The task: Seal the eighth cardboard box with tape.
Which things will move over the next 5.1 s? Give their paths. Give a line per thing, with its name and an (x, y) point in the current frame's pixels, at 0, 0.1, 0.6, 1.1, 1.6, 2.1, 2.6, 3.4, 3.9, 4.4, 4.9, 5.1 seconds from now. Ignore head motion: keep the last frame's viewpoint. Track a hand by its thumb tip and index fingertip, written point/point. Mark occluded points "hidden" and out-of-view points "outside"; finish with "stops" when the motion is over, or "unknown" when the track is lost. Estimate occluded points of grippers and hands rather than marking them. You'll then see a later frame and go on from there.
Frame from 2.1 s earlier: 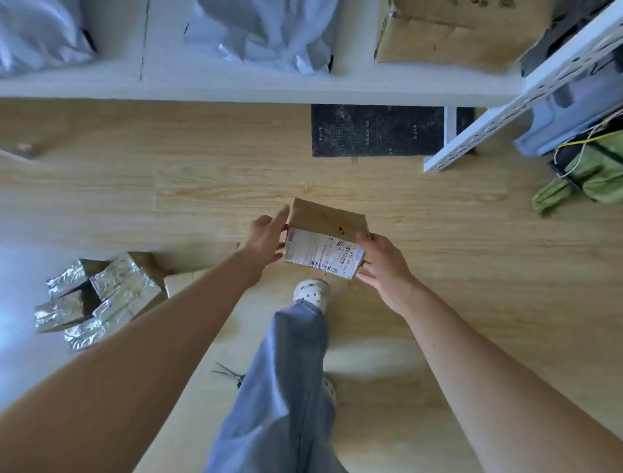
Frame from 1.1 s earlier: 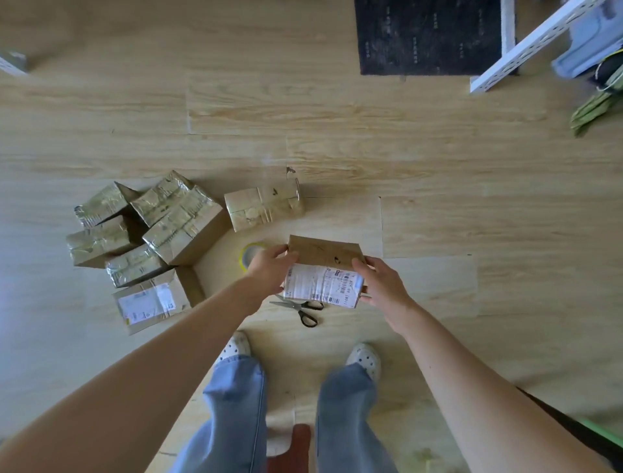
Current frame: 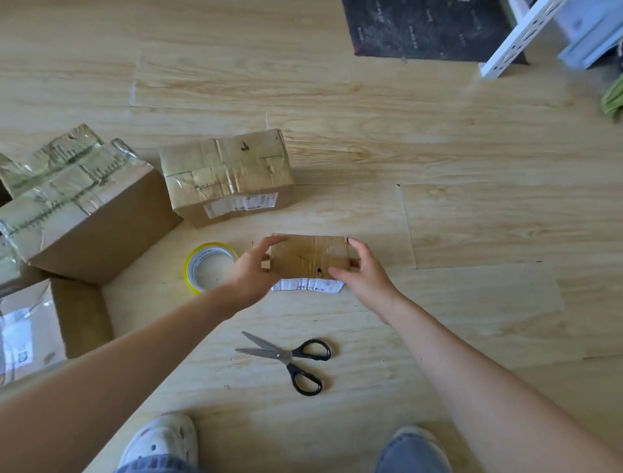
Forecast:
yellow roll of packing tape: (211, 268) (211, 268) (211, 268) (213, 267) (219, 267) (227, 258) (222, 276) (197, 283) (219, 237) (215, 244) (222, 251) (228, 255)
left hand: (281, 269)/(289, 236) (280, 271)/(288, 240) (253, 279)/(262, 246) (227, 295)/(225, 276) (220, 295)/(220, 286) (225, 291)/(225, 281) (218, 278)/(217, 280) (229, 263)/(191, 281) (258, 224)/(235, 228) (254, 235)/(238, 231) (253, 246)/(234, 244) (266, 253)/(234, 249)
right hand: (328, 270)/(343, 239) (328, 273)/(342, 242) (325, 273)/(347, 245) (327, 267)/(344, 243) (246, 258)/(257, 241) (266, 255)/(262, 256) (255, 255)/(262, 252) (340, 235)/(351, 237) (366, 249)/(372, 255) (361, 260)/(366, 267) (357, 265)/(362, 273) (356, 267)/(360, 274)

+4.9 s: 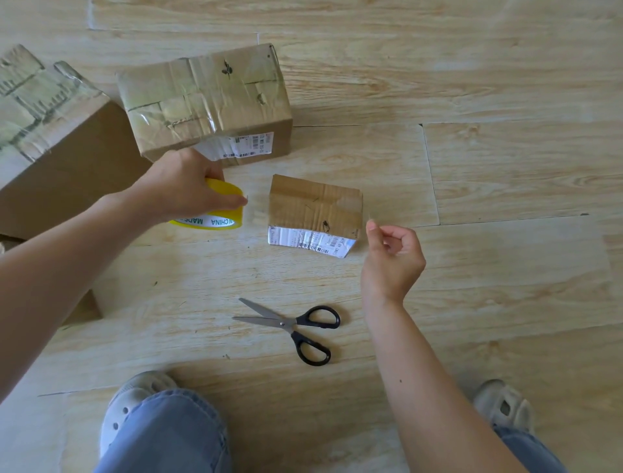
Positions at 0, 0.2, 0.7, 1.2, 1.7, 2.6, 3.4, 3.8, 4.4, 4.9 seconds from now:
small cardboard box with white label: (314, 215) (314, 215) (314, 215) (318, 220) (318, 217) (318, 217) (318, 217) (321, 227) (319, 216) (319, 216)
yellow roll of packing tape: (208, 206) (216, 211) (225, 224) (225, 231) (225, 244) (220, 253) (198, 230) (209, 226) (195, 245) (200, 247)
black-handled scissors: (291, 325) (291, 325) (291, 325) (291, 325) (292, 325) (281, 284) (285, 279) (285, 300) (279, 310) (276, 313)
left hand: (245, 199)/(222, 197) (261, 208)/(224, 204) (270, 223)/(219, 224) (276, 227)/(238, 215) (269, 225)/(265, 219) (254, 229)/(253, 226) (237, 215)/(235, 221) (292, 216)/(248, 212) (213, 206)/(226, 210) (224, 215)/(240, 209)
right hand: (372, 220)/(379, 229) (371, 222)/(376, 231) (268, 235)/(277, 190) (328, 250)/(340, 201) (313, 343)/(311, 318) (258, 288)/(282, 310) (265, 287)/(288, 309) (269, 315)/(305, 313) (293, 320)/(295, 305) (239, 226)/(245, 220)

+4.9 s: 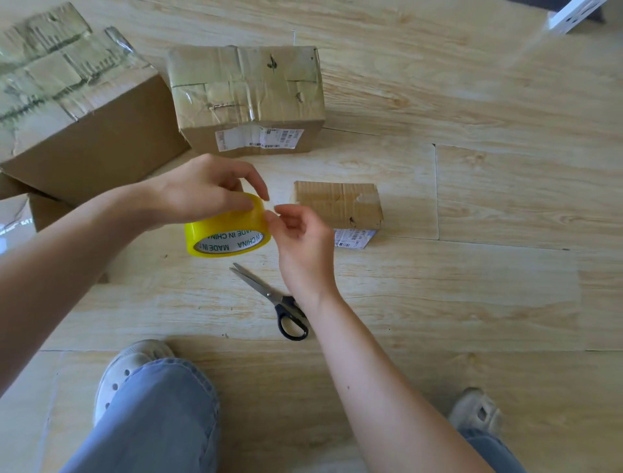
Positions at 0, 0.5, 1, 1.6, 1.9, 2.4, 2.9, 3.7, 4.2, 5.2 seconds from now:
small cardboard box with white label: (341, 212) (341, 212) (341, 212) (341, 212) (341, 212) (341, 212) (341, 212) (341, 212) (341, 212) (311, 207)
yellow roll of packing tape: (228, 226) (243, 224) (226, 214) (242, 208) (247, 214) (249, 218) (250, 217) (256, 223) (259, 222) (258, 197)
left hand: (253, 199)/(271, 196) (278, 199)/(227, 217) (264, 192)/(220, 208) (287, 189)/(250, 199) (291, 200)/(251, 205) (293, 203)/(246, 205) (294, 202)/(248, 208) (295, 208)/(251, 217) (298, 206)/(252, 212) (282, 197)/(229, 190)
right hand: (266, 212)/(271, 208) (330, 186)/(328, 191) (389, 187)/(388, 192) (390, 197)/(388, 201) (382, 199)/(378, 208) (313, 215)/(323, 181) (348, 212)/(376, 184) (313, 240)/(331, 202) (323, 261)/(308, 209) (313, 237)/(317, 180)

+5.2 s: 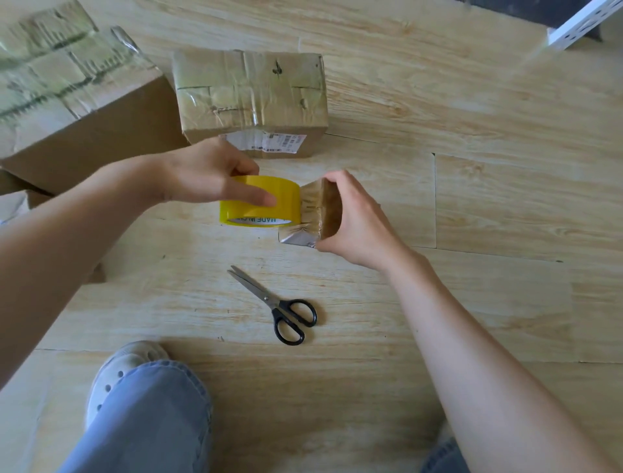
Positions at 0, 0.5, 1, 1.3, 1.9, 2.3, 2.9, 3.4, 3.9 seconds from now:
small cardboard box with white label: (311, 213) (329, 216) (330, 227) (337, 228) (344, 231) (330, 238) (321, 219) (322, 233) (333, 237)
yellow roll of packing tape: (260, 202) (221, 197) (240, 205) (255, 213) (270, 222) (273, 220) (246, 188) (268, 193) (236, 190)
left hand: (284, 203)/(231, 194) (254, 185)/(230, 193) (271, 193)/(241, 201) (287, 201)/(263, 207) (303, 212)/(285, 218) (282, 215)/(256, 219) (269, 179)/(239, 176) (298, 197)/(268, 193) (280, 194)/(239, 190)
right hand: (312, 243)/(318, 186) (329, 244)/(347, 181) (330, 256)/(353, 197) (339, 259)/(362, 201) (296, 275)/(301, 176) (303, 258)/(316, 199) (306, 232)/(336, 178) (313, 245)/(354, 203) (340, 265)/(358, 208)

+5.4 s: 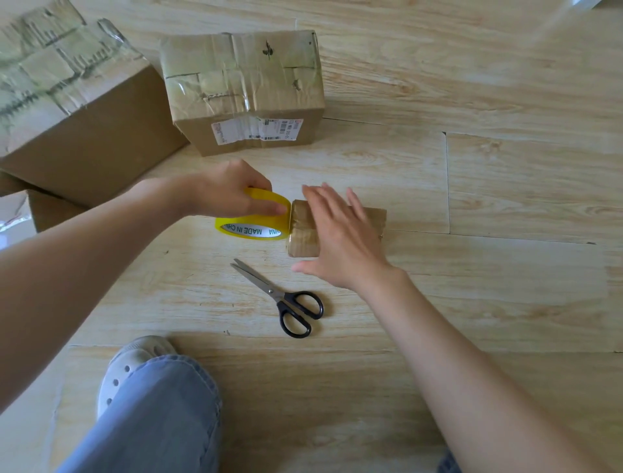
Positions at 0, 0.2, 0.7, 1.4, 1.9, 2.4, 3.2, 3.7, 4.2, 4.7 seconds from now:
small cardboard box with white label: (333, 229) (330, 229) (318, 203) (323, 184) (315, 199) (332, 207) (338, 200) (306, 204) (319, 216) (319, 216)
yellow roll of packing tape: (254, 215) (249, 213) (197, 178) (210, 157) (219, 173) (252, 194) (269, 187) (219, 181) (247, 193) (256, 195)
left hand: (287, 205)/(267, 214) (281, 211)/(253, 214) (245, 185)/(213, 182) (241, 156)/(220, 158) (259, 169)/(245, 170) (292, 189)/(272, 194) (283, 189)/(243, 187) (243, 179)/(224, 172) (283, 176)/(262, 187) (289, 179)/(273, 180)
right hand: (289, 265)/(306, 181) (279, 252)/(286, 190) (306, 238)/(321, 169) (328, 220)/(345, 150) (327, 233)/(343, 168) (348, 246)/(363, 179) (333, 223)/(348, 178) (318, 229)/(342, 186) (322, 257)/(370, 217) (288, 314)/(297, 293)

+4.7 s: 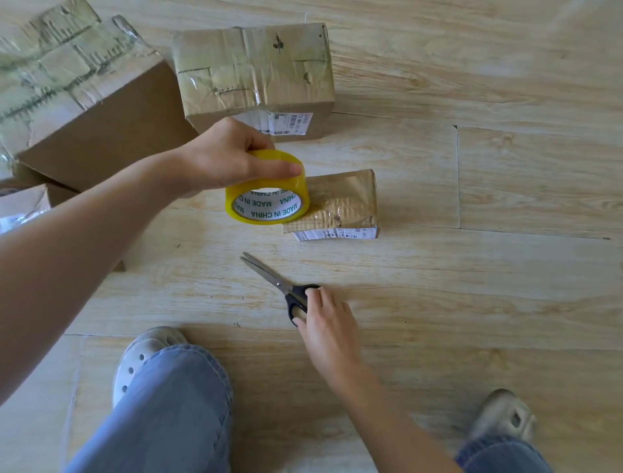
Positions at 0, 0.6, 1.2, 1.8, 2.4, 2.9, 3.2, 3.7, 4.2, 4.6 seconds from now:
small cardboard box with white label: (333, 205) (333, 205) (333, 205) (338, 204) (345, 203) (356, 200) stops
yellow roll of packing tape: (267, 187) (260, 205) (267, 206) (269, 214) (273, 216) (267, 217) (266, 235) (263, 255) (274, 257) (277, 253)
black-handled scissors: (290, 291) (344, 287) (348, 279) (338, 239) (360, 239) (356, 283) (335, 309) (320, 307) stops
left hand: (301, 171)/(284, 173) (298, 178)/(309, 170) (314, 178)/(312, 189) (317, 188)/(307, 201) (312, 188)/(320, 193) (298, 202)/(305, 195) (295, 235)/(304, 215) (294, 255)/(304, 237) (283, 266)/(293, 208) (271, 278)/(272, 263)
right hand: (298, 308)/(306, 287) (335, 303)/(328, 313) (346, 286)/(342, 319) (330, 247)/(337, 278) (345, 244)/(350, 267) (344, 303)/(372, 286) (341, 320)/(351, 299) (328, 240)/(325, 261) (308, 252)/(304, 265) (309, 253)/(328, 265)

